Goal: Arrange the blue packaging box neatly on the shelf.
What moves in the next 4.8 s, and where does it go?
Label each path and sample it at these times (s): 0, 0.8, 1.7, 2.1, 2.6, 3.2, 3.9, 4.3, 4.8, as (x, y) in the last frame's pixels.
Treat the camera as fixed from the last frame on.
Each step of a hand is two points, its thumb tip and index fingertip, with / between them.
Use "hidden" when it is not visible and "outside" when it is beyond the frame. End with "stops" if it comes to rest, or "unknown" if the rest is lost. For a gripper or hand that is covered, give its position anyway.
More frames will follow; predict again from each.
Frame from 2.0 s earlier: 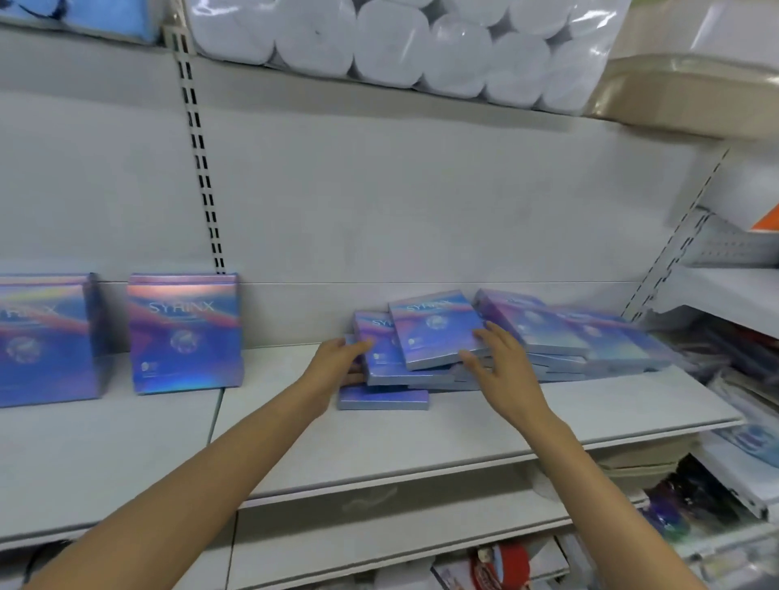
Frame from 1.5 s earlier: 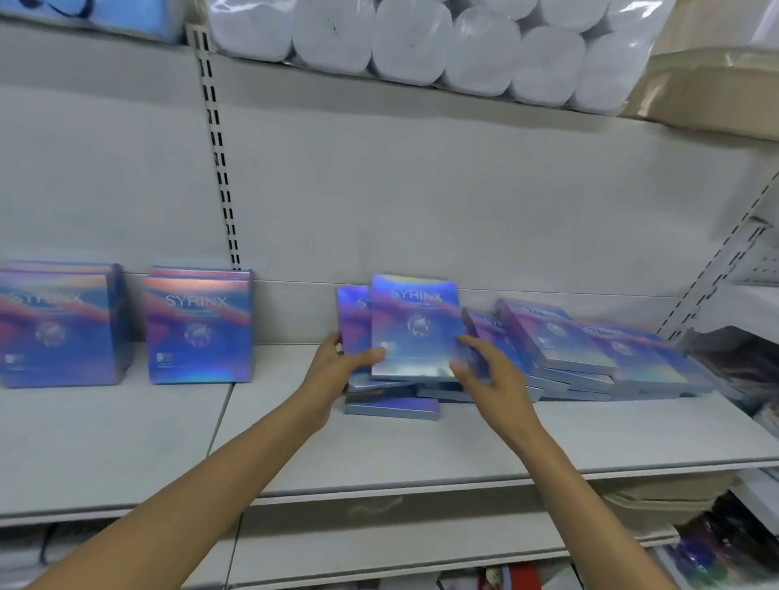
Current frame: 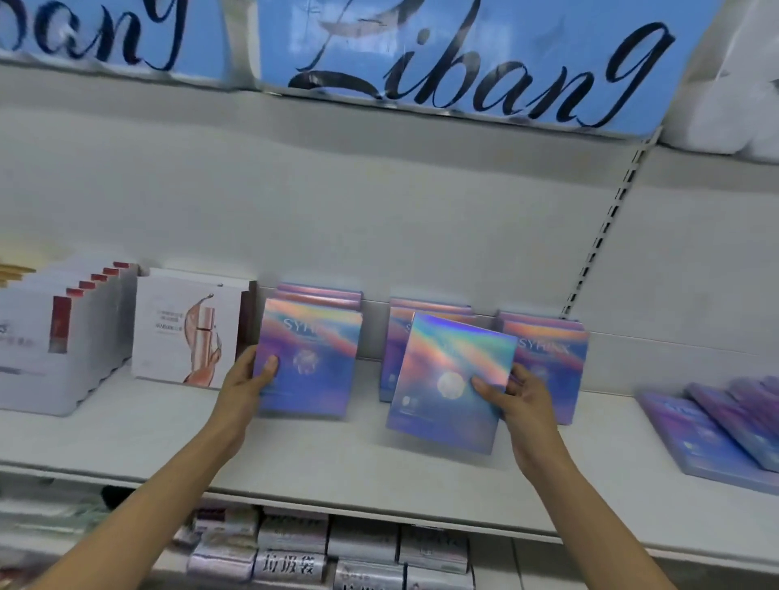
blue holographic SYRINX box: (450, 383) (427, 388) (429, 373) stops
blue holographic SYRINX box: (740, 426) (740, 426) (740, 426) (740, 426) (740, 426) (740, 426) (740, 426) (734, 423) (715, 439)
left hand: (277, 356)/(281, 350) (306, 368)/(279, 324) (305, 365)/(278, 325) (305, 366)/(277, 326) (324, 352)/(322, 320) (641, 457)/(638, 418) (769, 476)/(761, 431) (712, 437)/(657, 392) (714, 430)/(692, 430)
right hand: (472, 386)/(481, 367) (449, 387)/(459, 373) (449, 369)/(463, 356) (446, 361)/(468, 344) (471, 372)/(489, 341) (700, 472)/(696, 433) outside (768, 484)/outside (762, 505)/(732, 454)

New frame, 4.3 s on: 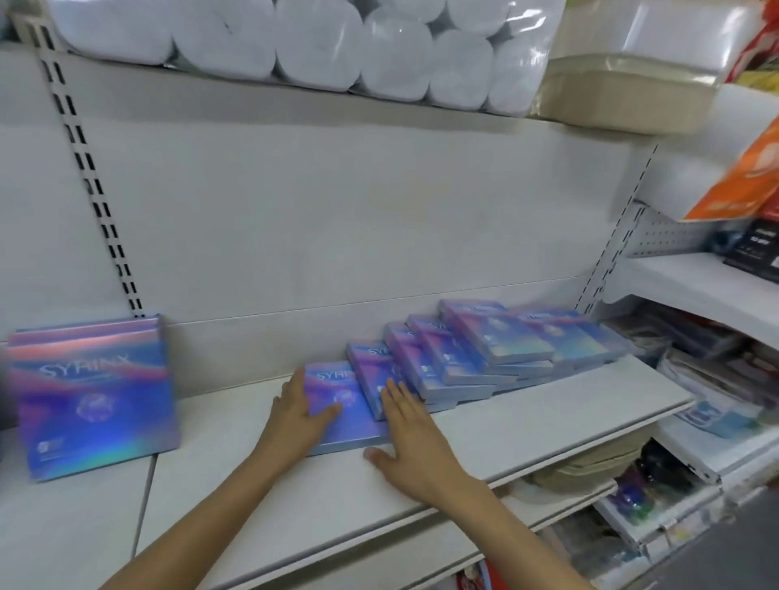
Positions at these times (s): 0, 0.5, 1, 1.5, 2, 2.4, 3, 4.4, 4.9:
blue holographic SYRINX box: (342, 405) (325, 415) (294, 429) (162, 567) (1, 541) outside outside (84, 458) (89, 441)
blue holographic SYRINX box: (376, 373) (351, 399) (304, 431) (251, 487) (187, 449) (132, 415) (113, 415) (84, 359) (84, 359)
left hand: (338, 402)/(301, 366) (327, 398)/(324, 399) (300, 437)/(277, 416) (156, 543)/(168, 497) outside outside outside outside outside
right hand: (365, 441)/(388, 378) (332, 479)/(318, 428) (341, 423)/(358, 378) (291, 467)/(289, 449) (221, 433)/(225, 420) (146, 409)/(159, 398) (94, 416)/(148, 366) (99, 457)/(106, 424) (99, 432)/(135, 381)

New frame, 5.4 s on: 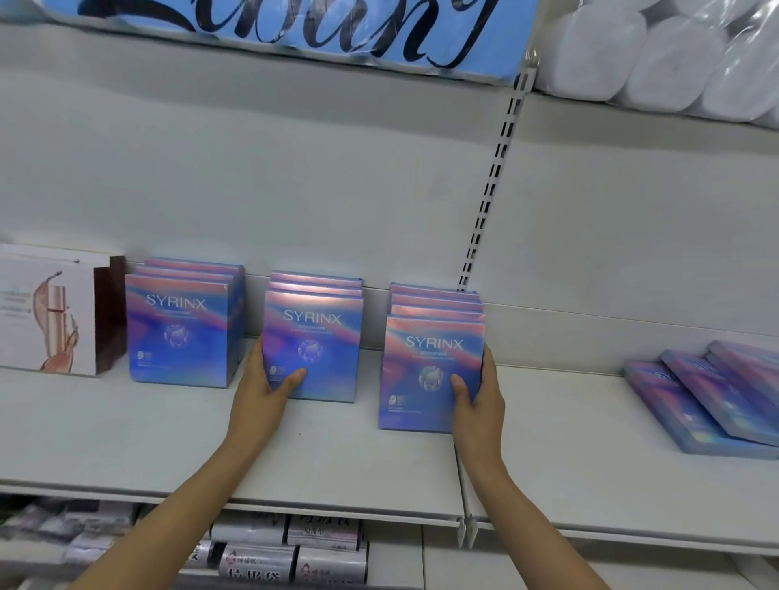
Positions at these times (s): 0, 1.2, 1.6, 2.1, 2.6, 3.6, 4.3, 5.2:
blue holographic SYRINX box: (674, 409) (674, 409) (666, 403) (649, 404) (601, 382) (271, 459) (125, 447) (196, 365)
blue holographic SYRINX box: (721, 397) (721, 397) (716, 398) (715, 398) (660, 391) (447, 426) (304, 402) (320, 368)
left hand: (301, 369)/(276, 336) (696, 431)/(693, 397) (731, 419)/(679, 388) (741, 404)/(670, 398) (696, 405)/(630, 373) (252, 519)/(242, 487) (51, 491)/(50, 458) (132, 364)/(145, 342)
right hand: (456, 372)/(474, 348) (750, 446)/(748, 413) (753, 456)/(753, 408) (772, 471)/(757, 416) (746, 428)/(738, 395) (494, 460)/(497, 420) (323, 418)/(335, 392) (325, 375)/(351, 354)

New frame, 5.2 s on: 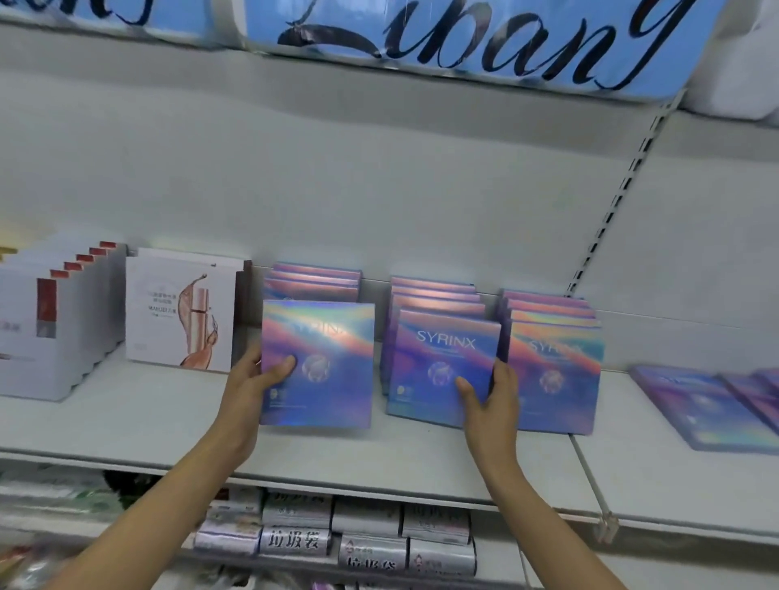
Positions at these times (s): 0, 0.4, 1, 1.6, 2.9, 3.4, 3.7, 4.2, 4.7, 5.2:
blue holographic SYRINX box: (318, 364) (304, 371) (294, 374) (300, 345) (316, 345) stops
blue holographic SYRINX box: (757, 397) (757, 397) (757, 397) (757, 397) (757, 397) (757, 397) (757, 397) (757, 397) (754, 410) (739, 411)
left hand: (300, 362)/(294, 342) (286, 369)/(284, 350) (270, 371)/(274, 349) (282, 344)/(260, 315) (383, 395)/(392, 365) (573, 492)/(587, 456) (752, 556)/(770, 519) outside (747, 447)/(731, 419) (731, 441)/(728, 417)
right hand: (459, 376)/(479, 356) (456, 366)/(482, 346) (439, 372)/(473, 348) (430, 370)/(477, 346) (444, 415)/(456, 381) (632, 532)/(646, 487) outside outside outside outside/(778, 445)

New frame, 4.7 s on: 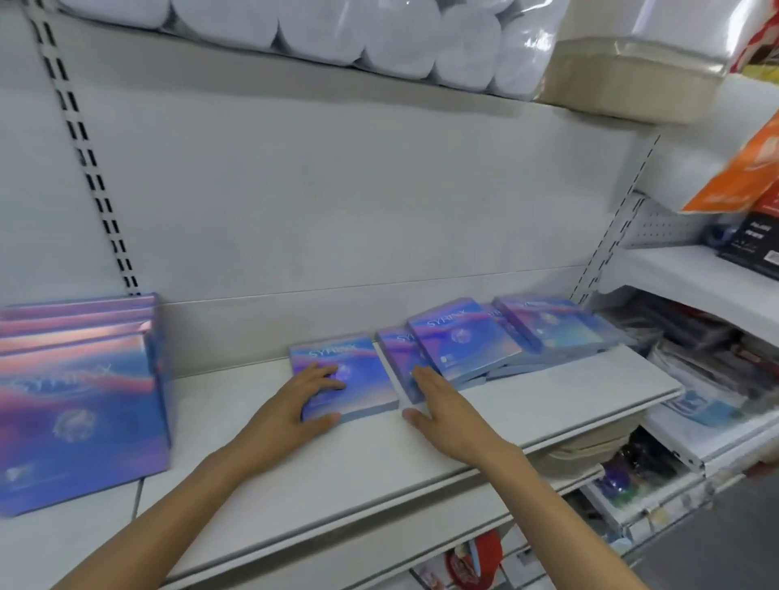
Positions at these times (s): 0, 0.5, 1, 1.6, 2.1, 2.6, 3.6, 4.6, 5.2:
blue holographic SYRINX box: (344, 378) (339, 379) (311, 388) (293, 396) (266, 403) (225, 412) outside outside outside
blue holographic SYRINX box: (408, 359) (410, 360) (399, 371) (388, 380) (374, 390) (355, 358) outside outside outside
left hand: (339, 419)/(343, 388) (336, 414)/(338, 387) (309, 388)/(274, 361) (301, 397)/(291, 384) (276, 418)/(251, 387) (201, 427)/(204, 414) unknown
right hand: (405, 405)/(414, 367) (405, 421)/(409, 392) (398, 403)/(407, 354) (410, 376)/(415, 349) (395, 377)/(400, 340) (389, 345)/(384, 331) outside outside outside

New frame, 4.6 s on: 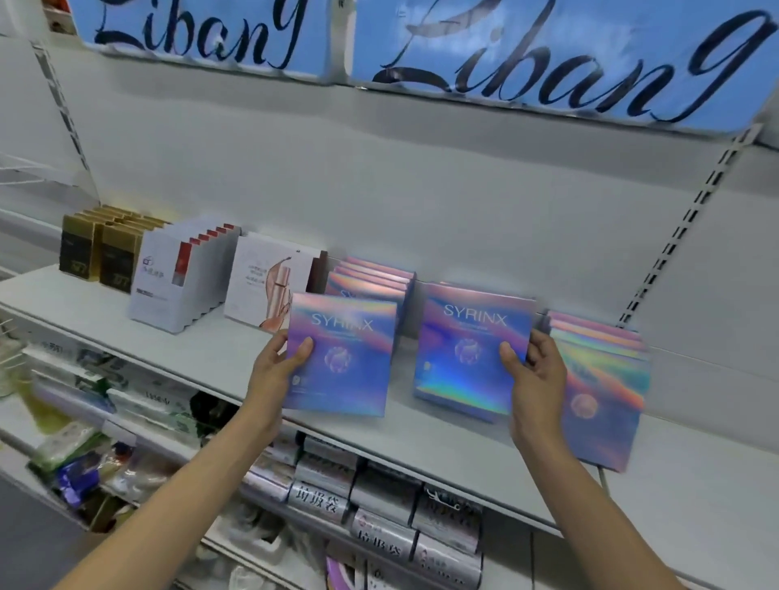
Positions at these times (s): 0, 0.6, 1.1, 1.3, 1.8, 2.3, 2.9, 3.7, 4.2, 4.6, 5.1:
blue holographic SYRINX box: (340, 354) (357, 352) (362, 346) (363, 342) (360, 343) (358, 344) (359, 343) (357, 335) (357, 335) hidden hidden
blue holographic SYRINX box: (473, 348) (481, 385) (482, 388) (485, 387) (473, 379) (469, 378) (465, 375) (462, 368) (462, 368) (462, 368) hidden
left hand: (314, 345)/(315, 331) (324, 336)/(315, 322) (346, 343)/(326, 299) (345, 336)/(327, 294) (345, 338)/(329, 298) (346, 337)/(330, 298) (348, 337)/(323, 294) (486, 420)/(502, 392) (759, 565)/(778, 521) outside outside
right hand: (500, 349)/(510, 332) (510, 389)/(527, 372) (508, 393)/(526, 380) (513, 393)/(530, 381) (499, 381)/(513, 370) (470, 382)/(516, 360) (468, 378)/(513, 359) (551, 458)/(577, 418) outside outside outside

